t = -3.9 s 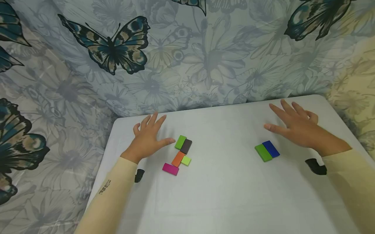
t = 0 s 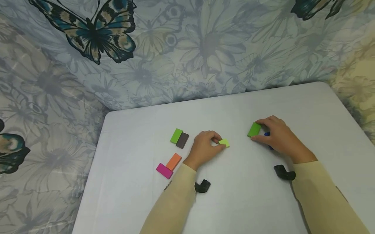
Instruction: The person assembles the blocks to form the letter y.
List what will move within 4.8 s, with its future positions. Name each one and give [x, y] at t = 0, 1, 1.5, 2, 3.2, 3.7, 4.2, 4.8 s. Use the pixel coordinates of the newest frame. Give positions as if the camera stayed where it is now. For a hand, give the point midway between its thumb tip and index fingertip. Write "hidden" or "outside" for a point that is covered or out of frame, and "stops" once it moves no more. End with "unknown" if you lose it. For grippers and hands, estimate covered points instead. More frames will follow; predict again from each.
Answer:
green rectangular block: [254, 130] [235, 128] [231, 132] stops
right hand: [260, 130] [242, 127] [240, 127] [239, 128] [240, 129] [240, 130] [243, 126] [261, 114]

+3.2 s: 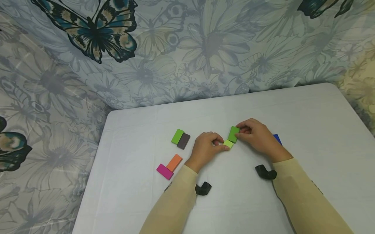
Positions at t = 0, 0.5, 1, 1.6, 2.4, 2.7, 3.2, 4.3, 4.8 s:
blue rectangular block: [277, 138] [277, 138] [277, 138] [277, 138] [277, 138] [277, 138] [274, 144] [271, 133] [260, 126]
right hand: [242, 131] [243, 131] [246, 127] [265, 116] [282, 123] [279, 130] [282, 143] [278, 131] [269, 124]

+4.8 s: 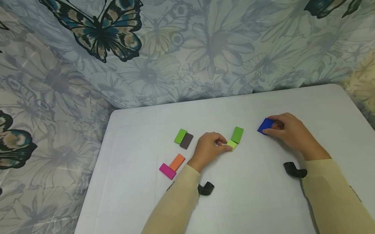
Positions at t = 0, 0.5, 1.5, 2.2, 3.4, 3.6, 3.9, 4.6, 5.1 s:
blue rectangular block: [265, 126] [257, 122] [249, 122] [243, 120] stops
left hand: [235, 146] [235, 146] [234, 146] [234, 145] [234, 146] [234, 146] [234, 146] [231, 144] [214, 141]
right hand: [273, 125] [266, 120] [256, 121] [251, 119] [251, 120] [252, 119] [252, 119] [257, 116] [257, 115]

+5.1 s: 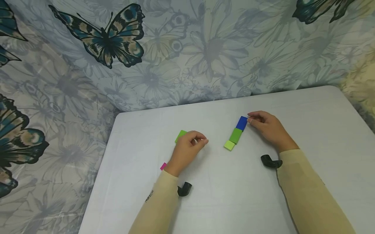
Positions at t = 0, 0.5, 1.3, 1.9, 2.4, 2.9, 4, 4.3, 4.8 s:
dark brown rectangular block: [187, 141] [187, 141] [188, 142] [196, 144] [199, 147] [207, 142] [216, 135] [218, 134] [219, 133]
left hand: [211, 141] [188, 134] [194, 143] [203, 147] [201, 147] [208, 142] [220, 134] [222, 134] [223, 134]

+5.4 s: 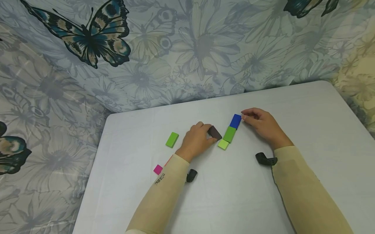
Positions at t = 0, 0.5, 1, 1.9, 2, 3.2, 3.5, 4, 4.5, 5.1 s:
green rectangular block: [172, 140] [172, 140] [172, 140] [172, 140] [172, 140] [172, 140] [172, 139] [172, 138] [176, 137] [187, 128]
left hand: [219, 133] [219, 134] [220, 134] [209, 130] [205, 129] [179, 140] [179, 140] [176, 139] [180, 137] [191, 129]

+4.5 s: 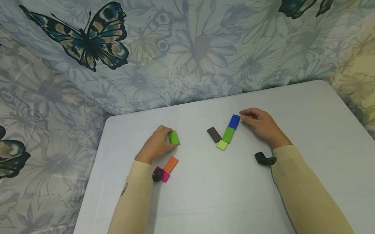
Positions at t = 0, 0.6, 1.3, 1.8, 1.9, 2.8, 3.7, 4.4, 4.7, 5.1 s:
green rectangular block: [174, 138] [185, 129] [197, 123] [201, 119] [202, 120] [205, 122] stops
left hand: [179, 139] [190, 130] [203, 122] [206, 118] [207, 119] [209, 120] [210, 120] [210, 120] [207, 119] [203, 122]

